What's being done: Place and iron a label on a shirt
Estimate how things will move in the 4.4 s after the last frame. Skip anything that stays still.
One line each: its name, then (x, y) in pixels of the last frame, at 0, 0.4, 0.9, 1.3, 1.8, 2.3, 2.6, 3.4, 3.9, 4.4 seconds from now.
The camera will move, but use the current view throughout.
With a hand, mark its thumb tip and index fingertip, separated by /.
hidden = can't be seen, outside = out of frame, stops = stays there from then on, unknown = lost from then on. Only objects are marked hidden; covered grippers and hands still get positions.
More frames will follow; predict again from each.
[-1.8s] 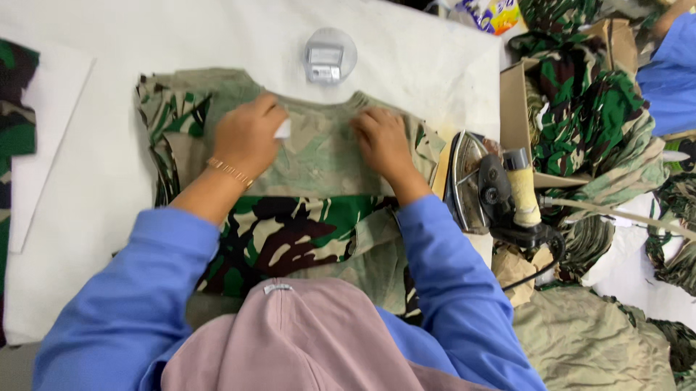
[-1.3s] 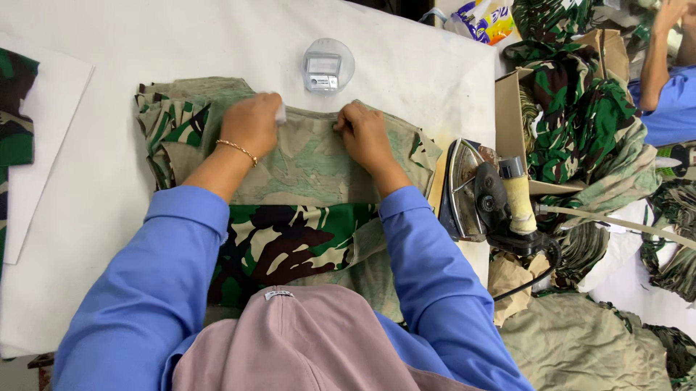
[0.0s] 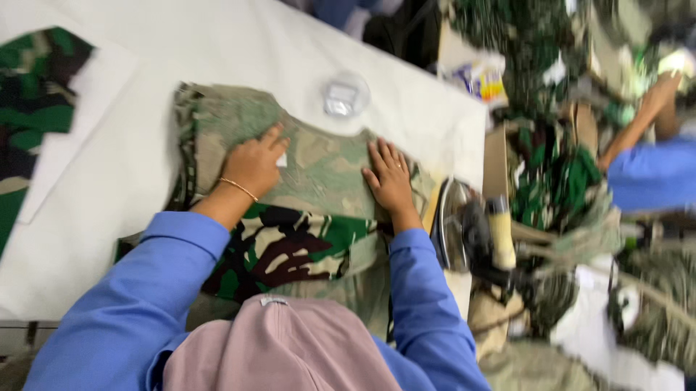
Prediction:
stack of white labels: (282, 160) (287, 158) (270, 268) (282, 259) (272, 227) (269, 210) (299, 164) (308, 160) (298, 152) (143, 188)
white size label: hidden hidden hidden hidden (316, 236) (315, 206) (326, 161) stops
left hand: (277, 166)/(287, 145) (283, 170)/(290, 154) (275, 249)/(275, 253) (291, 231)/(298, 237) (292, 209)/(298, 218) (295, 221)/(288, 214) (305, 177)/(303, 165) (312, 171)/(317, 153) (306, 165)/(308, 143) (169, 183)/(170, 171)
right hand: (364, 174)/(372, 148) (365, 170)/(373, 148) (265, 272)/(264, 258) (277, 269)/(289, 269) (324, 223)/(326, 214) (318, 205)/(322, 201) (331, 164)/(334, 150) (333, 175)/(338, 161) (363, 176)/(370, 160) (476, 217)/(487, 216)

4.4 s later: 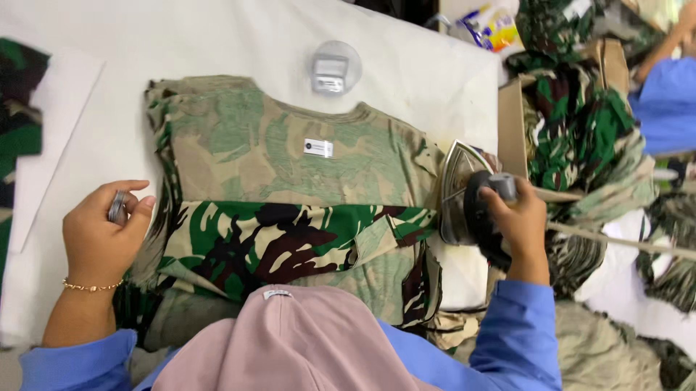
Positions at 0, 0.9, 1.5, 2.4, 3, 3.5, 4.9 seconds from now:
steam iron: (478, 203) (377, 170) (478, 196) (493, 203) stops
stack of white labels: (119, 207) (179, 232) (261, 265) (290, 275) (299, 258) (308, 252) (239, 179)
camouflage shirt panel: (299, 239) (299, 239) (299, 239) (303, 233) (305, 229) (307, 229) (307, 201)
left hand: (146, 197)/(144, 184) (203, 228)/(207, 215) (271, 265)/(272, 256) (297, 286)/(292, 276) (304, 268)/(299, 262) (311, 257)/(302, 258) (240, 189)/(232, 182)
right hand: (489, 186)/(502, 183) (360, 137)/(380, 125) (469, 182)/(489, 168) (316, 270)/(326, 264) (325, 261)/(320, 262) (320, 257)/(322, 252) (375, 187)/(380, 182)

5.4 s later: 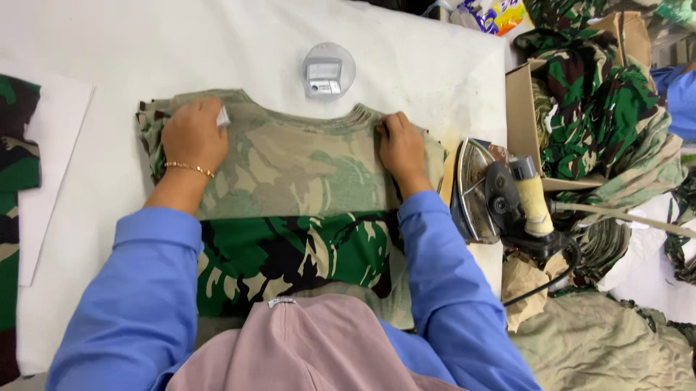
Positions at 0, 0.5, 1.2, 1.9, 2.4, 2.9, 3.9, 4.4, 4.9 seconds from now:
stack of white labels: (223, 116) (216, 105) (293, 133) (227, 126) (246, 179) (242, 230) (248, 215) (291, 159) (287, 158)
white size label: hidden hidden hidden hidden hidden hidden (324, 200) (317, 156) (315, 156)
left hand: (220, 129)/(215, 120) (214, 115)/(205, 107) (292, 142)/(290, 130) (211, 129)/(219, 126) (233, 175)/(241, 162) (238, 204)/(267, 200) (277, 219)/(271, 209) (301, 172)/(300, 148) (299, 168)/(299, 147)
right hand: (379, 129)/(386, 127) (395, 115)/(396, 112) (327, 140)/(333, 137) (322, 167)/(324, 132) (372, 179)/(382, 151) (324, 246)/(321, 233) (321, 198)/(323, 189) (324, 168)/(325, 148) (320, 168)/(323, 148)

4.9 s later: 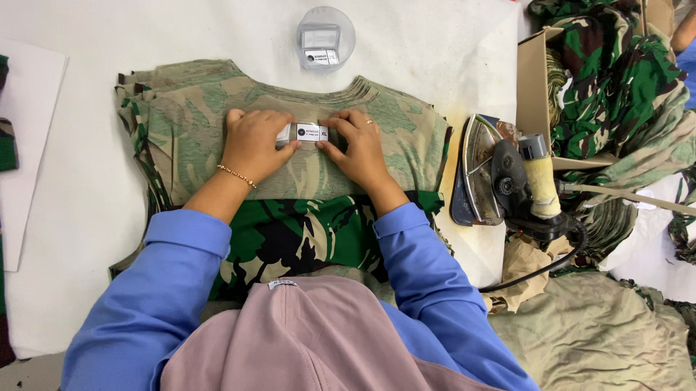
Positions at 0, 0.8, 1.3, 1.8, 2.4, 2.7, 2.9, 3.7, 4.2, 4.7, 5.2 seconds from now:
steam iron: (510, 179) (492, 183) (322, 138) (494, 178) (511, 181) stops
stack of white labels: (283, 135) (124, 221) (168, 247) (186, 261) (295, 261) (288, 260) (290, 246) (317, 252) (199, 220) (199, 259) (194, 254)
camouflage shirt panel: (304, 234) (304, 234) (304, 234) (304, 234) (312, 230) (306, 222) (303, 226) (311, 228) (314, 222) (312, 235) (319, 234)
left hand: (295, 145)/(295, 123) (155, 209)/(147, 196) (190, 234)/(191, 224) (206, 244)/(214, 239) (302, 266)/(301, 248) (299, 274)/(295, 252) (294, 255)/(290, 244) (323, 262)/(315, 253) (198, 232)/(209, 223) (193, 264)/(214, 254) (197, 256)/(210, 246)
right hand: (318, 146)/(321, 124) (515, 168)/(537, 156) (306, 121)/(334, 103) (499, 140)/(508, 144) (349, 250)/(355, 236) (315, 242)/(323, 240) (314, 252)/(317, 239) (359, 246)/(363, 243) (427, 217)/(416, 206) (425, 251)/(423, 248) (451, 250)/(450, 252)

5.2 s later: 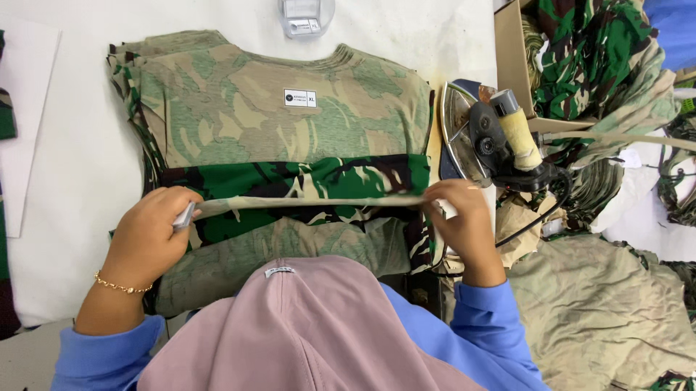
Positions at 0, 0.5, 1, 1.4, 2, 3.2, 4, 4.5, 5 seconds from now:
stack of white labels: (184, 215) (201, 111) (202, 44) (200, 68) (262, 111) (272, 179) (268, 187) (253, 167) (259, 118)
white size label: hidden hidden hidden hidden hidden hidden hidden (293, 179) (296, 120)
camouflage shirt panel: (304, 193) (297, 141) (293, 119) (284, 118) stops
left hand: (187, 217)/(199, 208) (196, 126)/(197, 117) (202, 59)/(194, 50) (197, 72)/(191, 65) (254, 110)/(258, 94) (261, 142)/(289, 153) (260, 150)/(298, 156) (286, 171)/(281, 162) (281, 127)/(270, 122)
right hand: (432, 199)/(430, 200) (392, 121)/(390, 115) (389, 65)/(388, 60) (351, 105)/(352, 88) (303, 141)/(310, 101) (266, 168)/(264, 158) (270, 178)/(263, 180) (282, 170)/(282, 140) (311, 119)/(315, 115)

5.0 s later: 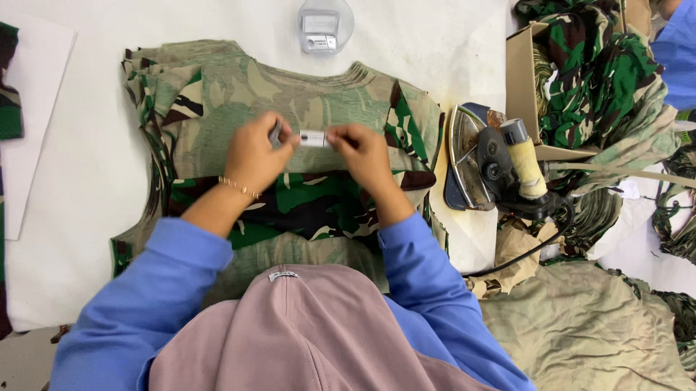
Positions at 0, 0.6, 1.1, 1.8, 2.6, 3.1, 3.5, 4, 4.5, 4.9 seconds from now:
steam iron: (499, 165) (499, 165) (499, 165) (494, 162) (326, 123) (459, 148) (493, 159) (497, 166) stops
stack of white labels: (275, 134) (291, 115) (290, 113) (286, 114) (226, 221) (241, 251) (243, 235) (191, 177) (199, 69) (293, 142)
white size label: (312, 138) (312, 114) (311, 114) (314, 115) (314, 115) (314, 115) (314, 115) (314, 115) hidden hidden
camouflage shirt panel: (304, 206) (304, 206) (304, 206) (304, 206) (304, 206) (304, 206) (303, 202) (306, 196) (298, 172) (300, 172)
left hand: (296, 143)/(286, 138) (299, 128)/(298, 104) (296, 125)/(297, 104) (296, 132)/(291, 108) (237, 208)/(247, 202) (252, 249)/(255, 240) (245, 244)/(243, 229) (188, 176)/(201, 166) (190, 74)/(189, 62) (287, 137)/(286, 133)
right hand: (327, 137)/(330, 132) (319, 129)/(323, 106) (318, 127)/(322, 105) (495, 128)/(527, 106) (306, 104)/(326, 79) (455, 97)/(474, 96) (458, 153)/(474, 125) (416, 193)/(411, 190) (410, 87)/(405, 78) (333, 126)/(331, 124)

